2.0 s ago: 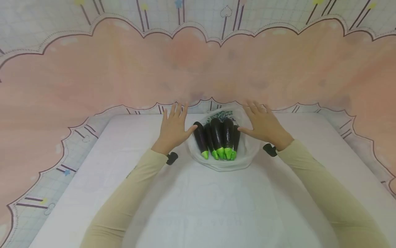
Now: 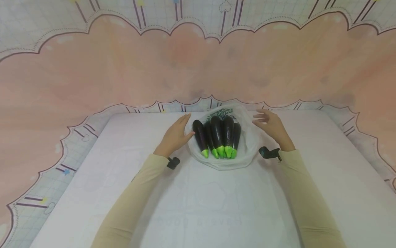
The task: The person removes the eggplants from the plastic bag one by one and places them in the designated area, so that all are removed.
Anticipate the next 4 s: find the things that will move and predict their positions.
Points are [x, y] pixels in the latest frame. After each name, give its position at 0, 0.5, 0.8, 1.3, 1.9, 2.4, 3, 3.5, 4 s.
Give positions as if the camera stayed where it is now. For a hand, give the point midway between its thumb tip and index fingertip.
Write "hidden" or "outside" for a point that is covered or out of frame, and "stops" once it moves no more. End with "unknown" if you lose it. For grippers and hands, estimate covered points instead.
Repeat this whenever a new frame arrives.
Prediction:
left hand: [188, 123] [188, 122] [188, 121] [189, 124] [191, 127] [193, 127] [191, 126] [192, 127] [195, 128]
right hand: [251, 116] [251, 118] [252, 120] [249, 124] [248, 121] [247, 122] [249, 122] [255, 124] [256, 124]

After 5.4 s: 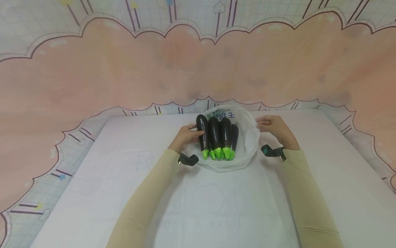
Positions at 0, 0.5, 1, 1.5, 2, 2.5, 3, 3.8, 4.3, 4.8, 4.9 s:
dark purple eggplant with green stem: [204, 136] [203, 135] [204, 135] [203, 135] [200, 133] [187, 128] [173, 125] [166, 125] [165, 130] [168, 132] [168, 132]
left hand: [197, 129] [196, 130] [196, 129] [196, 129] [192, 127] [180, 122] [164, 120] [159, 121] [158, 127] [162, 128] [162, 128]
right hand: [252, 123] [247, 122] [244, 118] [245, 121] [246, 120] [245, 121] [246, 121] stops

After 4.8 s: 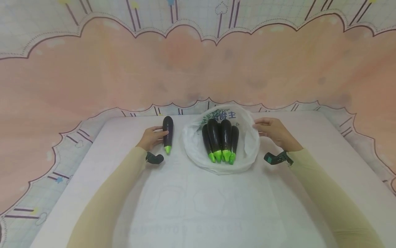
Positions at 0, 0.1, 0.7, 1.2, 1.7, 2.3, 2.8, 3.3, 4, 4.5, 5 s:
left hand: [162, 130] [162, 130] [161, 130] [161, 131] [163, 131] [163, 131] [161, 131] [159, 131] [160, 130] [156, 128] [154, 120]

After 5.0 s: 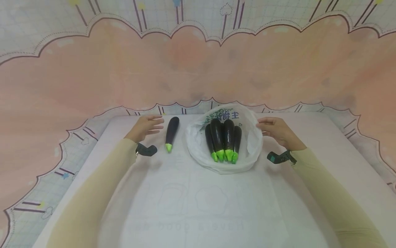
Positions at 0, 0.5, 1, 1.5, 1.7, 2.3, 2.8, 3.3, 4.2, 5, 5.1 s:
left hand: [158, 119] [172, 119] [186, 123] [197, 129] [200, 132] [203, 136] [204, 140] [204, 140] [205, 138] [208, 138] [210, 139]

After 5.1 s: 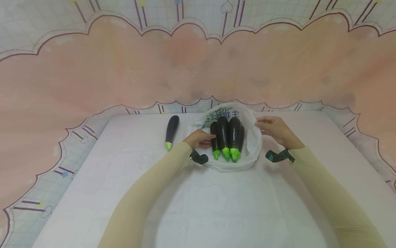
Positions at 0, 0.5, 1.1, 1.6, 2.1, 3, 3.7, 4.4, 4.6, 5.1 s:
dark purple eggplant with green stem: [215, 140] [215, 139] [212, 138] [210, 136] [208, 132] [204, 128] [191, 124] [170, 123] [165, 121] [159, 123]
left hand: [209, 138] [208, 137] [208, 138] [205, 135] [201, 132] [197, 128] [184, 124] [163, 122] [159, 121] [153, 124]

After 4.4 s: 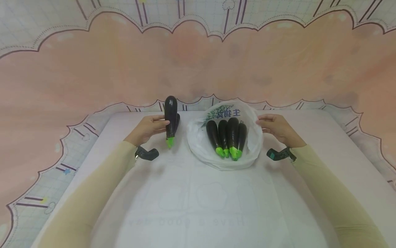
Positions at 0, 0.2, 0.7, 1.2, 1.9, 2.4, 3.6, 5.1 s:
dark purple eggplant with green stem: [171, 121] [165, 119] [159, 121] [160, 124] [160, 126] [161, 127] stops
left hand: [164, 120] [159, 119] [153, 122] [154, 124] [155, 126] [156, 126] [156, 130] [155, 130]

